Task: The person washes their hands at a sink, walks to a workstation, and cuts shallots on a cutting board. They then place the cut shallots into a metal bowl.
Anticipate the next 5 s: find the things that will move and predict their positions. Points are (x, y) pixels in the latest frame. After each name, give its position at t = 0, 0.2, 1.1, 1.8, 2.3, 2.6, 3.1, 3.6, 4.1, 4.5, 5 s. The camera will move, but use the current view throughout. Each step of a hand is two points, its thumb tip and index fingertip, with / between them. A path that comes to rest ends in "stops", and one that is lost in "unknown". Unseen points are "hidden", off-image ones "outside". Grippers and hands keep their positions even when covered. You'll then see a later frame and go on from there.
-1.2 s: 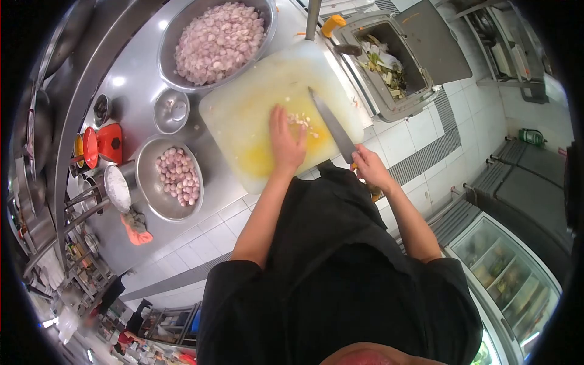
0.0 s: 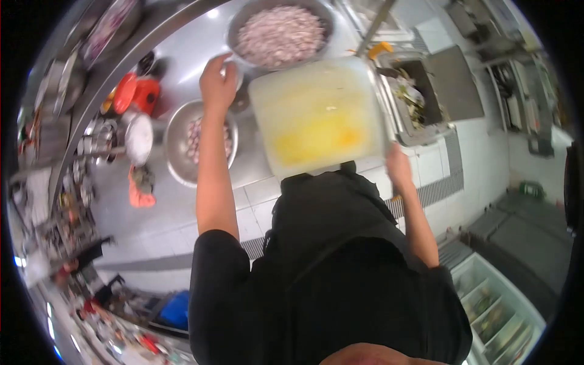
large kitchen knife: (387, 117) (383, 131) (354, 124) (353, 124) (380, 122) (360, 132) (358, 140) (358, 141) (353, 138) (364, 139) (361, 140)
handful of whole peeled shallots: hidden (201, 137) (204, 130) (297, 130) stops
small peeled shallot: hidden hidden hidden hidden hidden hidden (343, 131) (349, 128) (352, 127) (358, 125) (358, 127)
left hand: (230, 64)/(231, 53) (217, 134)/(197, 122) (209, 121)/(208, 120) (238, 126)/(235, 120) (262, 130)/(261, 123) (292, 123)/(290, 115) (334, 129)/(334, 127) (338, 127)/(338, 124) stops
right hand: (390, 152)/(391, 151) (397, 157)/(398, 154) (373, 148)/(375, 146) (373, 152)/(373, 146) (393, 149)/(396, 144) (382, 164)/(380, 156) (380, 169)/(376, 159) (380, 167)/(377, 158) (377, 162)/(373, 152) (382, 167)/(379, 156) (379, 168)/(378, 160)

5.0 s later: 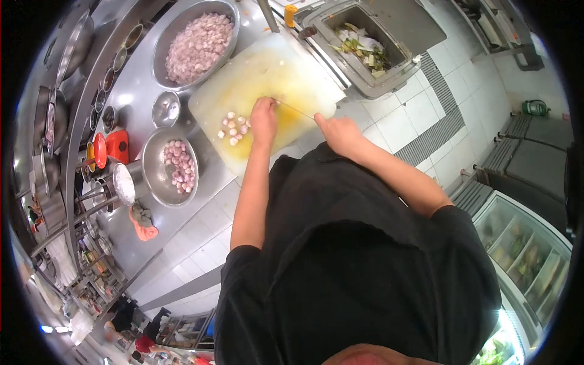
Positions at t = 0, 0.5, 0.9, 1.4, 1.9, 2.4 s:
small pink peeled shallot: hidden hidden hidden hidden (267, 129) (282, 124)
left hand: (273, 105)/(273, 103) (273, 106)/(274, 104) (272, 107)/(273, 106) (251, 124)/(250, 121) (257, 105)/(255, 103) (273, 105)/(274, 103)

